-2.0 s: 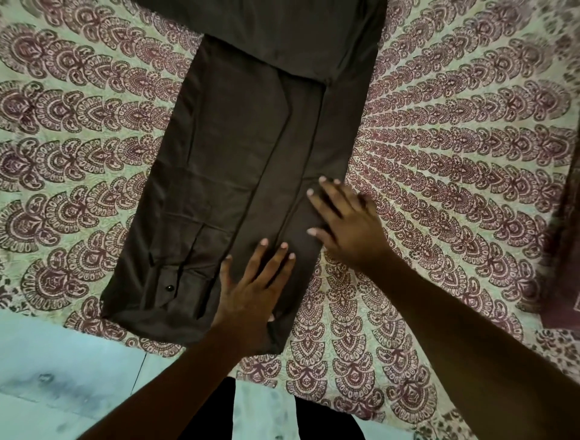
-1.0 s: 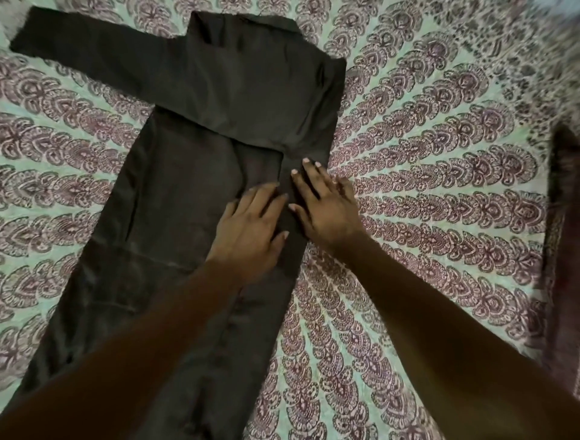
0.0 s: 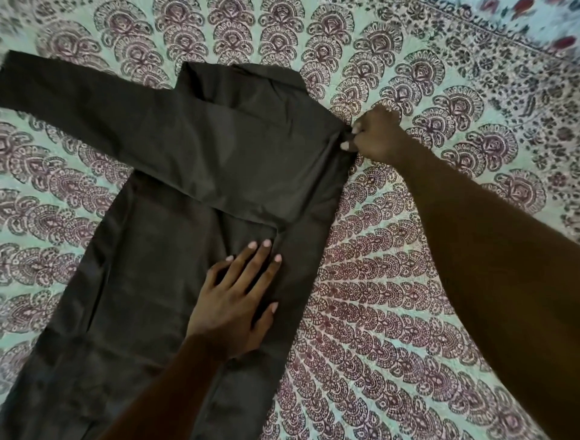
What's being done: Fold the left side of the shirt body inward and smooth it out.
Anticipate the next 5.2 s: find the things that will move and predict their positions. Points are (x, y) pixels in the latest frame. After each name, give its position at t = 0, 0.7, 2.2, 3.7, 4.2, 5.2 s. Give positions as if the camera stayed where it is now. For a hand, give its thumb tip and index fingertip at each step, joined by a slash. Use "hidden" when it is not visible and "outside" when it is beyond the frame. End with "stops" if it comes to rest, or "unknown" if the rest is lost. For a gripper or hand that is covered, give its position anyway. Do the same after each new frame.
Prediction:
left hand: (271, 301)/(271, 255) (270, 302)/(271, 255) (264, 330)/(264, 283) outside (55, 318)/(77, 277) (67, 137)/(68, 118)
right hand: (341, 144)/(354, 144) (328, 187)/(346, 149) (285, 311)/(299, 275) outside (125, 361)/(145, 339) (117, 138)/(112, 169)

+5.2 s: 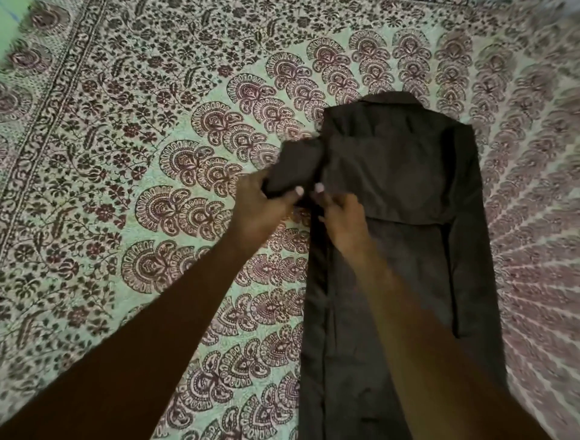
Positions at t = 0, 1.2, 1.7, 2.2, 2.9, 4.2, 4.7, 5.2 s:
dark brown button-up shirt: (403, 281) (417, 342) (425, 344) (430, 350) (416, 312) (400, 282) (385, 284) (382, 279)
left hand: (297, 192)/(292, 178) outside outside outside/(449, 434) (440, 291)/(433, 278) (414, 251)/(405, 243) (408, 252)/(405, 240) (410, 254)/(403, 235)
right hand: (319, 183)/(314, 210) outside outside outside/(508, 421) (459, 310)/(450, 296) (455, 130)/(465, 127) (450, 134)/(457, 131) (471, 131)/(480, 124)

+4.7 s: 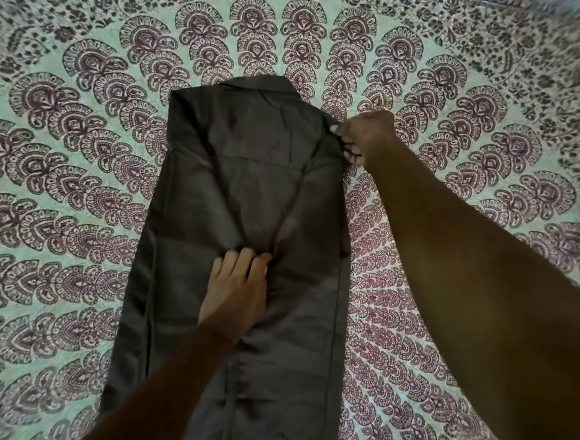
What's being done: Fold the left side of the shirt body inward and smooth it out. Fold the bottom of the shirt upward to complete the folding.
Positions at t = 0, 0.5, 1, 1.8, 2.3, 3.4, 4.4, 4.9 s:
dark brown button-up shirt: (240, 299) (241, 294) (242, 295) (242, 295) (242, 295) (242, 295) (234, 332) (254, 251)
left hand: (261, 267)/(262, 252) (259, 270)/(261, 246) (260, 271)/(262, 242) (263, 273)/(268, 247) (263, 376)/(271, 320) outside outside (147, 325)/(148, 313)
right hand: (330, 131)/(341, 127) (354, 129)/(363, 120) (295, 190)/(310, 149) (303, 188)/(323, 154) (284, 351)/(305, 304) outside outside (316, 322)/(325, 327)

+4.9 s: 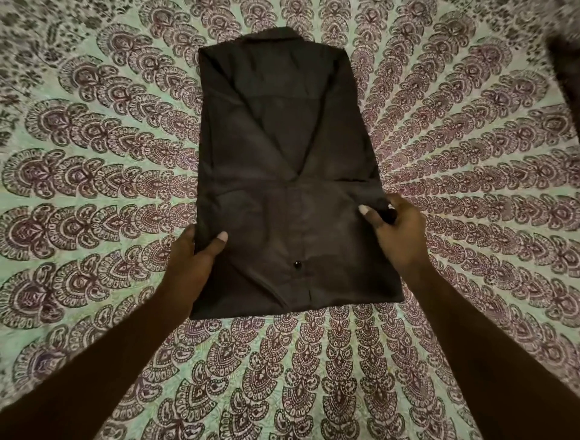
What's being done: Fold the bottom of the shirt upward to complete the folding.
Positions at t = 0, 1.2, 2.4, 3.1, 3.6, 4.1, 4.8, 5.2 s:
dark brown button-up shirt: (290, 181) (293, 169) (286, 92) (280, 94) (280, 94) (282, 89) (232, 52) (68, 147)
left hand: (224, 234)/(220, 229) (284, 256)/(273, 210) (194, 45)/(195, 27) (265, 100)/(250, 63) (267, 101)/(251, 62) (227, 128)/(214, 130) (183, 143)/(199, 139) (23, 205)/(71, 193)
right hand: (362, 206)/(370, 210) (343, 226)/(357, 187) (374, 38)/(364, 30) (273, 105)/(274, 80) (326, 81)/(348, 55) (221, 62)/(252, 89) (235, 62)/(237, 43) outside

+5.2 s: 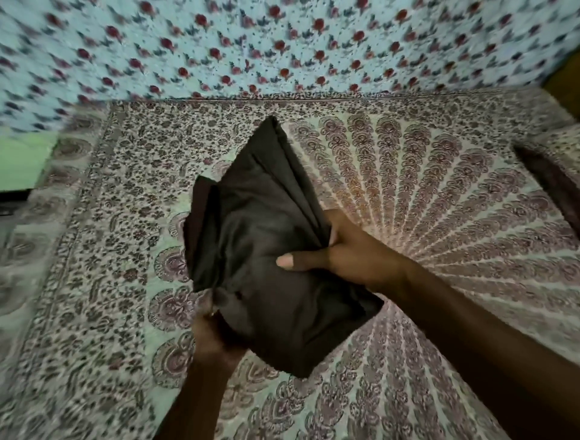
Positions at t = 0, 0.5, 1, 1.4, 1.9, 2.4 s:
dark brown button-up shirt: (272, 254) outside outside outside outside outside
left hand: (214, 288)/(243, 279) outside/(39, 422) outside outside outside outside
right hand: (286, 260)/(275, 240) (179, 436)/(176, 394) outside outside (112, 421)/(137, 407) outside

